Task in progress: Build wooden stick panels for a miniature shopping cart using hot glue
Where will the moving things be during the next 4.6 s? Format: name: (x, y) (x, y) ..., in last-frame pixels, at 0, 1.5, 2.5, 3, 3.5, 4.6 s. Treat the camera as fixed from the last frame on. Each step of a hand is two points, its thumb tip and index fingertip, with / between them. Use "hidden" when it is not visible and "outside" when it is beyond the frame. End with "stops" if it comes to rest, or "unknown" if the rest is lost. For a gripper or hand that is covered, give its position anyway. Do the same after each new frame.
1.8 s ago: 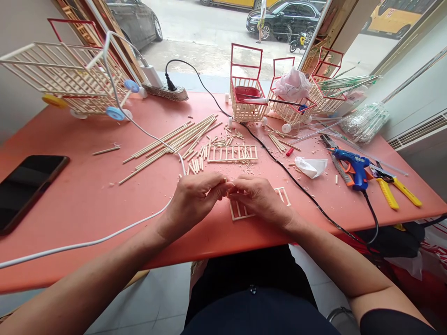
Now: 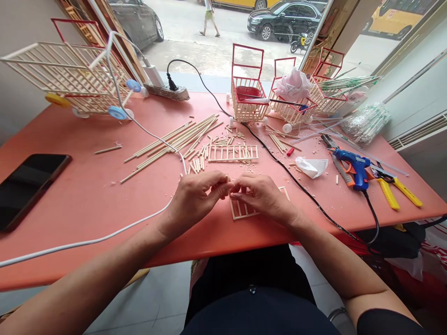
left hand: (231, 184)/(226, 194) (235, 187)/(228, 183) (220, 188)/(224, 196) (222, 187)/(224, 192) (220, 182)/(222, 185) (222, 180)/(224, 181)
right hand: (230, 195)/(230, 195) (239, 179)/(237, 183) (236, 186)/(235, 187) (252, 179)/(250, 183) (292, 148)/(277, 148) (258, 191)/(257, 192)

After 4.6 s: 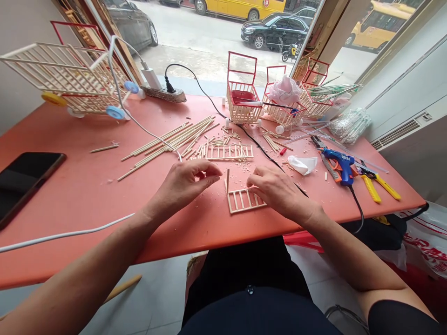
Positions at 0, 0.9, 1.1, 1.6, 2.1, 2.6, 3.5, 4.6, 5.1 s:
left hand: (220, 175)/(221, 177) (219, 178)/(221, 180) (220, 178)/(221, 180) (220, 175)/(221, 178) (219, 181)/(224, 183) (223, 182)/(223, 188) (215, 167)/(215, 173) (222, 180)/(225, 185) (224, 180)/(225, 186)
right hand: (254, 187)/(253, 189) (255, 179)/(255, 184) (255, 180)/(255, 185) (261, 161)/(260, 166) (279, 171)/(277, 176) (282, 186)/(284, 193) (310, 173)/(308, 179) (231, 183)/(230, 181) (227, 182)/(230, 185)

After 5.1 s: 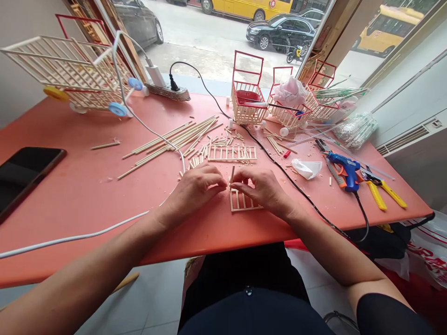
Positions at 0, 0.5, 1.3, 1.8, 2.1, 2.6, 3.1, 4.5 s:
left hand: (226, 182)/(226, 188) (226, 191)/(226, 201) (223, 199)/(222, 209) (222, 192)/(216, 204) (221, 191)/(220, 203) (218, 194)/(220, 204) (221, 178)/(225, 178) (232, 176)/(229, 185)
right hand: (229, 185)/(232, 187) (229, 184)/(233, 189) (227, 184)/(235, 191) (228, 185)/(237, 191) (229, 184)/(238, 192) (229, 185)/(239, 191) (229, 185)/(236, 192) (237, 193)/(239, 195)

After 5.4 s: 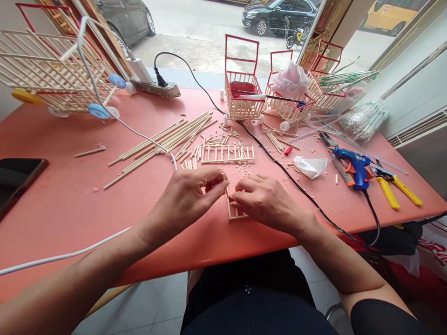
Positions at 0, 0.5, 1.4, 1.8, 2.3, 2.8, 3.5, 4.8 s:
left hand: (226, 182)/(224, 192) (227, 184)/(223, 192) (228, 183)/(224, 191) (230, 185)/(223, 193) (230, 185)/(222, 194) (226, 176)/(232, 173) (226, 175)/(226, 185) (227, 175)/(226, 187)
right hand: (230, 203)/(236, 201) (232, 201)/(233, 200) (235, 196)/(234, 198) (230, 192)/(230, 190) (227, 191)/(229, 195) (227, 191)/(228, 196) (226, 191)/(230, 197) (225, 190)/(231, 198)

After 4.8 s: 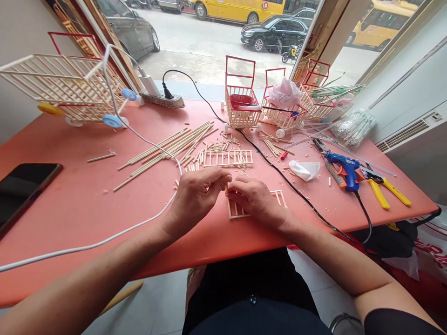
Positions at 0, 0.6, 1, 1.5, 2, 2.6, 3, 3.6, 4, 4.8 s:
short wooden stick: hidden hidden hidden hidden hidden hidden hidden (267, 136) (247, 181) (235, 184)
left hand: (228, 177)/(227, 188) (227, 178)/(229, 186) (226, 178)/(228, 187) (227, 177)/(229, 185) (216, 165)/(223, 153) (204, 158)/(214, 157) (204, 158)/(213, 161) (210, 162)/(218, 167) (218, 170)/(224, 171) (218, 176)/(225, 176)
right hand: (226, 192)/(231, 199) (227, 193)/(231, 201) (227, 193)/(229, 200) (228, 193)/(230, 200) (226, 194)/(230, 200) (268, 156)/(260, 155) (266, 149)/(267, 143) (270, 145)/(267, 142) (245, 179)/(250, 181) (233, 185)/(236, 189)

